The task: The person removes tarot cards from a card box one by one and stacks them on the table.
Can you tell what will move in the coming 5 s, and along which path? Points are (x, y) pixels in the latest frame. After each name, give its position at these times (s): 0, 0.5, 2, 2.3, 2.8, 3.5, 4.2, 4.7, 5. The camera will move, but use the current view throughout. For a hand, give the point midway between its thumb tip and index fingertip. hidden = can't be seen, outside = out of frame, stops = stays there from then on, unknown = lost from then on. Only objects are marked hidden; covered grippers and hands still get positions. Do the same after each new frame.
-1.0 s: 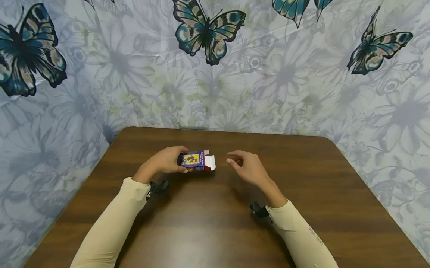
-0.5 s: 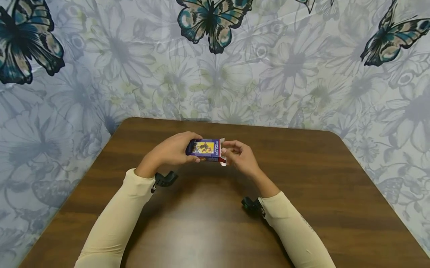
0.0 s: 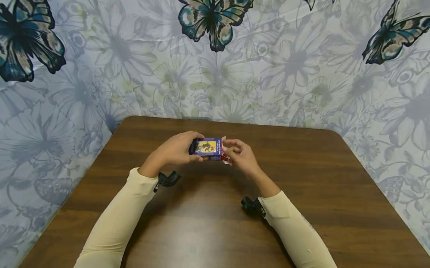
purple tarot card box: (207, 148) (207, 148) (203, 141) (204, 140) (205, 142) (205, 143) (204, 144) (212, 145) (210, 145)
tarot card with purple wings and sun: hidden (224, 146) (224, 139) (225, 139) (226, 138) (251, 149) (258, 154) stops
right hand: (223, 146) (224, 148) (231, 140) (233, 140) (234, 141) (256, 138) (255, 140) (228, 147) (226, 147)

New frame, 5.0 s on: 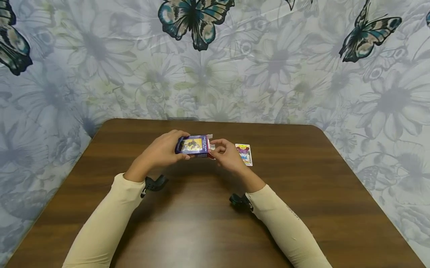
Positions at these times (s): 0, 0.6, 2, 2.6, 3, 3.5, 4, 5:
yellow and blue tarot card: hidden (211, 141) (237, 153) (238, 155) (238, 155) (238, 155) (238, 155) hidden
pale blue and green tarot card: hidden hidden (207, 140) (205, 140) (204, 139) (209, 141) (212, 138) (239, 147)
right hand: (210, 148) (215, 143) (245, 141) (242, 142) (219, 134) (210, 142) (222, 136) (244, 135)

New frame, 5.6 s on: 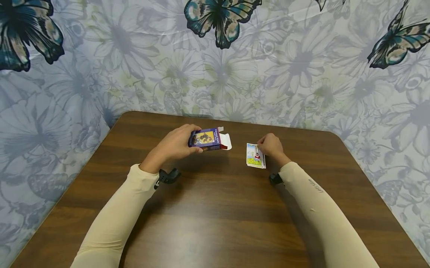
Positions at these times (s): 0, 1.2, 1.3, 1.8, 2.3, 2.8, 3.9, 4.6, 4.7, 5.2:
tarot card with red-robed figure: hidden (224, 141) (226, 141) (231, 141) (241, 143) (257, 150) (256, 156) stops
right hand: (259, 145) (226, 145) (228, 144) (234, 143) (252, 136) (261, 138) (243, 131) (226, 142) (228, 140) (234, 141)

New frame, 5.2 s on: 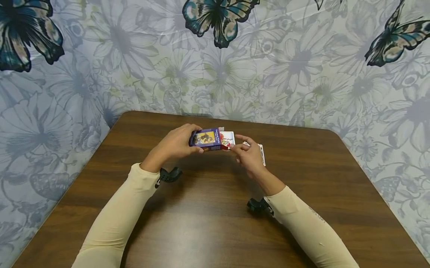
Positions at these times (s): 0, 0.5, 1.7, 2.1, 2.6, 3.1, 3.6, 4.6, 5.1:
red and yellow tarot card: (227, 140) (237, 140) (247, 156) (247, 156) (247, 156) (247, 156) (247, 156) hidden hidden
mostly white tarot card: hidden hidden hidden hidden (218, 139) (222, 142) (225, 142) (248, 153) (254, 153)
right hand: (233, 140) (251, 132) (243, 131) (223, 137) (224, 142) (230, 140) (235, 141) (255, 144) (247, 136)

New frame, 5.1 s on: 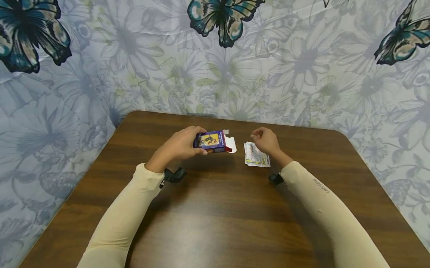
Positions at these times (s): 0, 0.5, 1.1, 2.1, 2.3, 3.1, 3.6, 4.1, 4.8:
blue tarot card with dark figure: hidden hidden (230, 140) (256, 153) stops
red, white and green tarot card: hidden hidden hidden hidden hidden hidden hidden (224, 140) (233, 137)
right hand: (252, 136) (227, 142) (233, 139) (260, 140) (260, 142) (242, 132) (227, 146) (235, 142) (248, 137)

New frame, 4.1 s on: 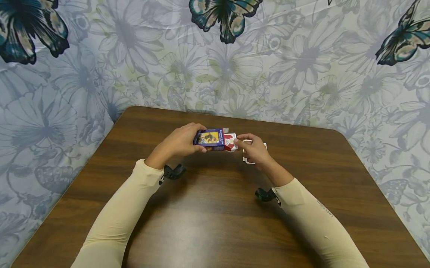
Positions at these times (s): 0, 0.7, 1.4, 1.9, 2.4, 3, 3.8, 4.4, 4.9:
red, white and green tarot card: (230, 141) (238, 139) (254, 145) (255, 151) stops
tarot card with yellow-robed figure: hidden hidden hidden hidden hidden hidden (227, 138) (230, 138) (238, 138)
right hand: (235, 140) (248, 136) (256, 133) (257, 140) (258, 143) (232, 134) (230, 140) (235, 139) (250, 131)

